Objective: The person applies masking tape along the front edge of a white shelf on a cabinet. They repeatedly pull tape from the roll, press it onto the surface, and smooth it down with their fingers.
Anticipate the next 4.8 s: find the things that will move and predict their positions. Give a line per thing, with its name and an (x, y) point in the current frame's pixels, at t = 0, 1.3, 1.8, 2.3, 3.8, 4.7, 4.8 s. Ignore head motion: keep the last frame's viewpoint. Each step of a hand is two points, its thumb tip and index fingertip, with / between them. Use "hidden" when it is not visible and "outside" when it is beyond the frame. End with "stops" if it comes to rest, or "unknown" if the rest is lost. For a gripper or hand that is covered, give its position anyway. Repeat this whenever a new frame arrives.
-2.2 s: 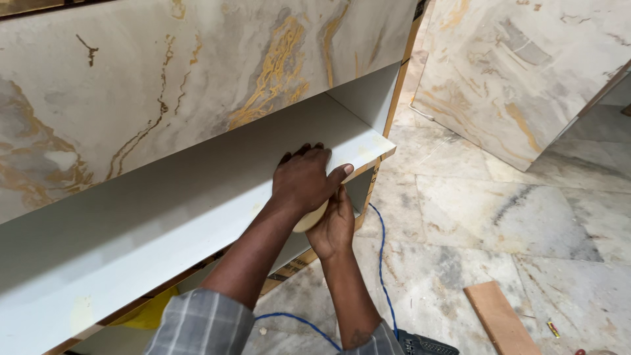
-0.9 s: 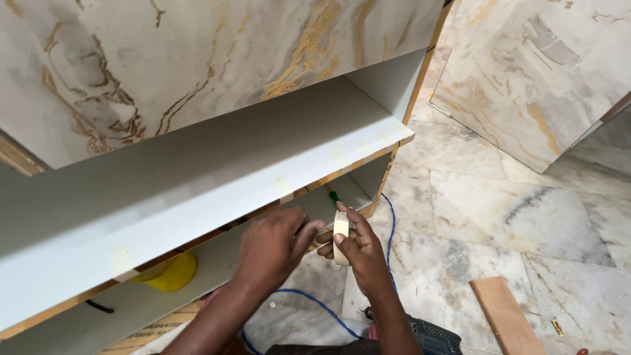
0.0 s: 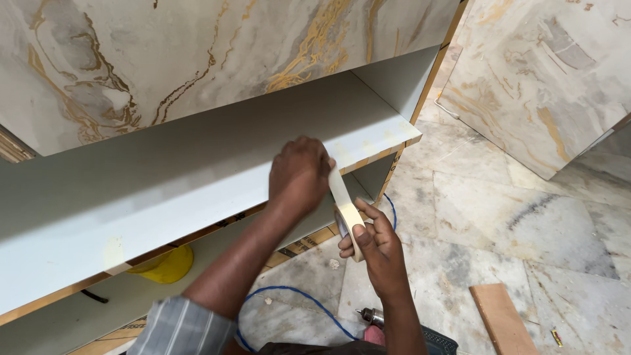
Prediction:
roll of cream masking tape: (349, 231) (342, 231) (343, 230) (335, 229) (329, 218) hidden hidden
left hand: (332, 163)/(323, 168) (326, 155)/(317, 144) (328, 152)/(321, 149) (335, 165)/(326, 154) (323, 194)/(325, 163) (329, 175)/(330, 170) (325, 172)/(329, 169)
right hand: (357, 224)/(356, 201) (352, 217)/(347, 200) (353, 215)/(347, 201) (345, 211)/(340, 195) (329, 194)/(324, 199) (316, 180)/(319, 168) (319, 184)/(322, 171)

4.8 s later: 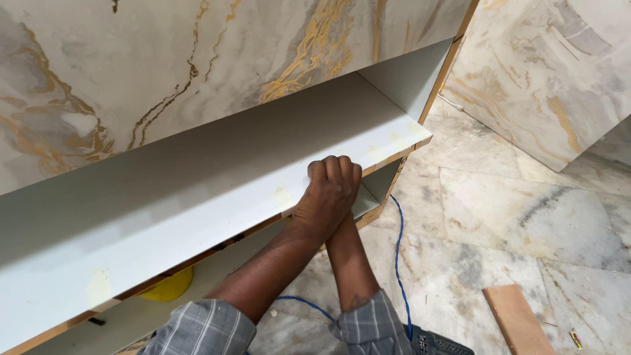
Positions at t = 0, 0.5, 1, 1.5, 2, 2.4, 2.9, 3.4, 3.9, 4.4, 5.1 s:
roll of cream masking tape: hidden hidden (311, 218) (336, 299) (330, 243) (332, 241) (328, 252) (312, 253) (317, 254) (321, 255) (318, 246)
left hand: (328, 181)/(332, 178) (359, 197)/(334, 182) (338, 164)/(323, 165) (336, 271)/(324, 263) (307, 175)/(295, 181) (308, 174)/(294, 173) (297, 162)/(284, 144) (318, 209)/(301, 184) (308, 194)/(301, 179) (298, 218)/(295, 178) (291, 204)/(296, 175)
right hand: (321, 191)/(323, 176) (353, 199)/(335, 185) (330, 188)/(322, 177) (332, 282)/(326, 248) (335, 221)/(340, 201) (335, 217)/(332, 204) (331, 226)/(326, 213) (320, 221)/(311, 221) (314, 203)/(306, 197) (326, 223)/(320, 230) (319, 217)/(313, 226)

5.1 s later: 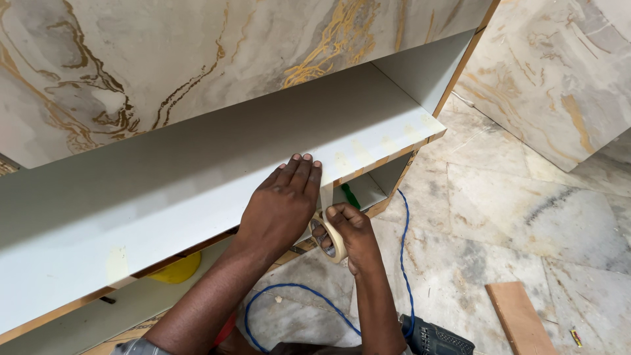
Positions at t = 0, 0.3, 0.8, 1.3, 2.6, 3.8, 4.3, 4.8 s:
roll of cream masking tape: (327, 236) (326, 230) (320, 222) hidden (328, 196) outside outside (278, 285)
left hand: (304, 193)/(310, 163) (303, 192)/(308, 162) (310, 197)/(317, 185) (316, 187)/(315, 175) (331, 181)/(323, 165) outside outside (240, 205)/(231, 207)
right hand: (330, 207)/(323, 216) (325, 203)/(319, 210) (318, 190)/(313, 191) (313, 180)/(312, 177) (349, 179)/(339, 169) outside/(259, 345) outside/(220, 351) (278, 280)/(288, 238)

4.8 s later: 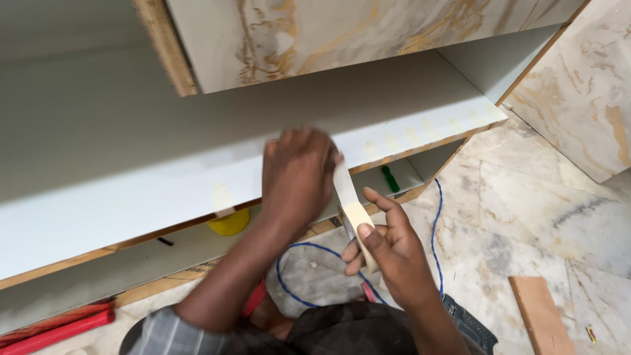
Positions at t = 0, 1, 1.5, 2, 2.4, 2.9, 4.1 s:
roll of cream masking tape: (359, 235) (368, 226) (366, 231) (365, 229) (361, 229) (362, 231) (346, 198)
left hand: (336, 158)/(327, 159) (349, 146)/(342, 140) (347, 132)/(336, 107) (341, 175)/(338, 159) (337, 171)/(337, 161) (330, 176)/(336, 166) (335, 173)/(338, 166)
right hand: (365, 227)/(366, 196) (382, 208)/(369, 191) (374, 214)/(368, 191) (368, 213)/(359, 199) (369, 200)/(356, 201) (370, 200)/(358, 203) (346, 171)/(341, 167)

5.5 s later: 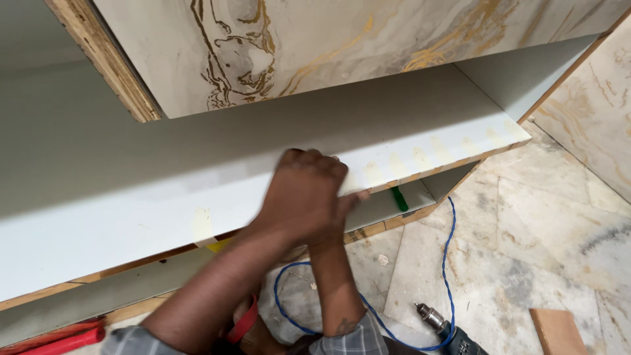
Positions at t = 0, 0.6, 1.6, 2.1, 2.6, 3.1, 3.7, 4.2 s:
roll of cream masking tape: hidden (285, 256) (340, 283) (343, 278) (338, 275) (325, 266) hidden hidden
left hand: (357, 198)/(336, 182) (334, 188)/(329, 171) (319, 182)/(308, 183) (323, 182)/(312, 180) (320, 163)/(297, 139) (331, 223)/(315, 189) (321, 195)/(314, 185) (326, 192)/(320, 186)
right hand: (293, 174)/(302, 156) (278, 231)/(295, 207) (345, 266)/(353, 234) (350, 259)/(347, 234) (347, 255)/(343, 233) (333, 236)/(325, 242) (298, 201)/(303, 177) (292, 197)/(299, 178)

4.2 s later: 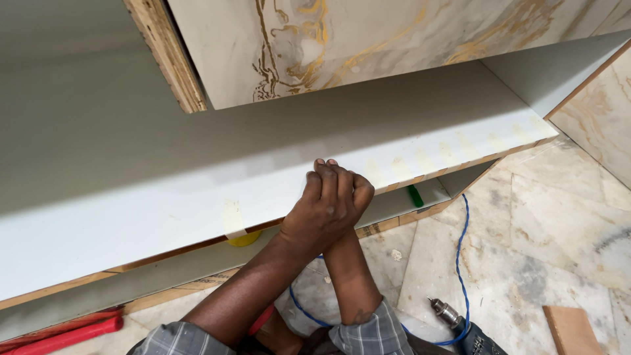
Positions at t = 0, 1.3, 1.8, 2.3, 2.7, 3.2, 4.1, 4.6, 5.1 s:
roll of cream masking tape: hidden (336, 275) (335, 307) (315, 334) (323, 281) (330, 272) (326, 274) (315, 272) (312, 249)
left hand: (347, 182)/(343, 176) (377, 198)/(357, 181) (311, 276)/(299, 243) (316, 311)/(306, 305) (318, 190)/(308, 189) (317, 180)/(307, 179) (320, 174)/(295, 150) (327, 217)/(309, 180) (299, 214)/(301, 181)
right hand: (311, 187)/(319, 168) (366, 248)/(346, 235) (324, 305)/(327, 271) (311, 343)/(334, 272) (333, 257)/(327, 231) (342, 245)/(329, 223) (339, 248)/(331, 225) (326, 240)/(315, 238) (314, 218)/(311, 219)

